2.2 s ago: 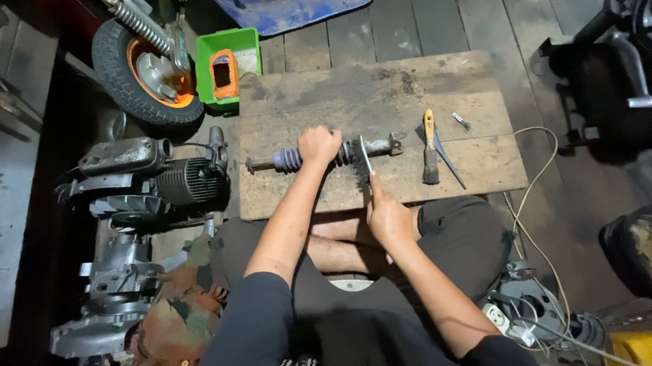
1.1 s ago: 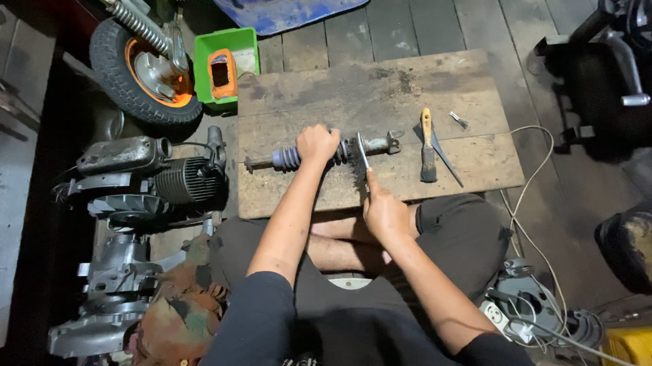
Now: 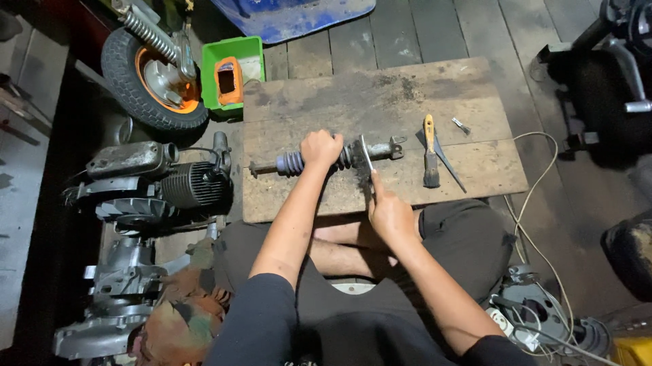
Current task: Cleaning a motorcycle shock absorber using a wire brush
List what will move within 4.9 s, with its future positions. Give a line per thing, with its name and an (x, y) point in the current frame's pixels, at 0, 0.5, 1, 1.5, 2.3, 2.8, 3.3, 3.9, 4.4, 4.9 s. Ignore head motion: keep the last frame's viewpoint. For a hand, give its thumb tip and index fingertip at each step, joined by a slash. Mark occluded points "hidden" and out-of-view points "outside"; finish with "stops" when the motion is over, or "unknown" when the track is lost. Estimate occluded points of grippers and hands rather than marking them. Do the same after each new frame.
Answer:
wire brush: (371, 170) (370, 168) (368, 161) (369, 160) (366, 148) (368, 165) (365, 149) (366, 154) (368, 168) (370, 176)
right hand: (373, 200)/(372, 173) (372, 197)/(373, 171) (370, 191)/(370, 166) (370, 188)/(368, 163) (367, 179)/(367, 152) (370, 195)/(370, 168) (366, 178)/(367, 153) (368, 186)/(368, 158) (369, 199)/(369, 171) (372, 207)/(372, 180)

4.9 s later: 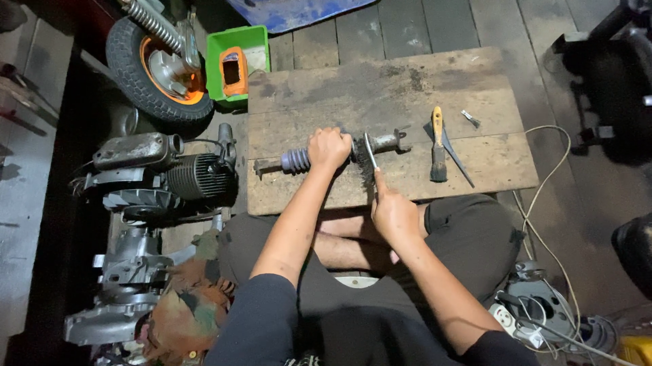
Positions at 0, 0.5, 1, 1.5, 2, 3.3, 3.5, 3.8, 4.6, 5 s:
wire brush: (376, 169) (373, 155) (370, 148) (370, 155) (371, 160) (370, 151) (373, 162) (370, 152) (374, 161) (372, 151)
right hand: (377, 201)/(377, 174) (373, 184)/(372, 158) (370, 176)/(370, 150) (371, 183)/(371, 157) (375, 191)/(374, 165) (371, 179)/(372, 153) (378, 192)/(377, 167) (372, 179)/(373, 155) (378, 190)/(377, 164) (373, 181)/(374, 154)

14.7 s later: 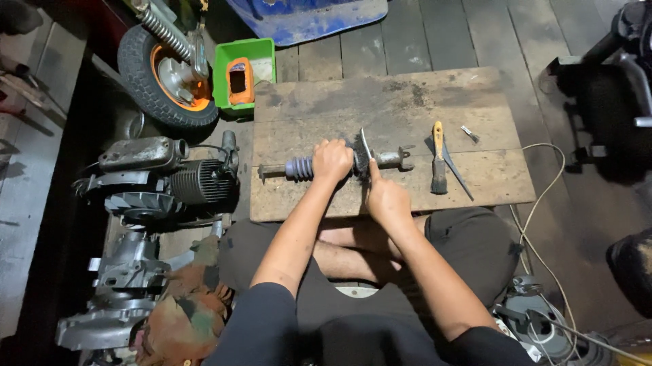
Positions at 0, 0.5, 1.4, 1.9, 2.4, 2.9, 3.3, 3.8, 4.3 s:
wire brush: (371, 161) (374, 165) (378, 176) (377, 175) (377, 171) (375, 165) (372, 160) (373, 161) (376, 171)
right hand: (373, 191)/(374, 164) (375, 193)/(375, 168) (382, 206)/(381, 180) (380, 203)/(379, 177) (377, 200)/(377, 173) (377, 191)/(378, 165) (372, 188)/(372, 162) (373, 188)/(375, 161) (378, 201)/(378, 174)

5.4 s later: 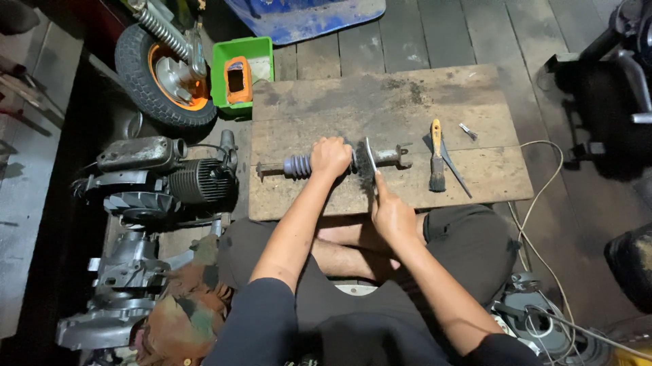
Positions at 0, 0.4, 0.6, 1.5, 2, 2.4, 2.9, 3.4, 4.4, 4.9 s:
wire brush: (376, 172) (375, 176) (372, 161) (377, 178) (375, 174) (370, 160) (370, 159) (373, 165) (375, 173) (377, 178)
right hand: (376, 202)/(376, 173) (376, 204)/(377, 177) (372, 192)/(372, 165) (379, 212)/(379, 182) (377, 206)/(376, 177) (371, 190)/(371, 161) (372, 189)/(371, 160) (374, 194)/(375, 167) (379, 206)/(377, 176) (379, 211)/(378, 182)

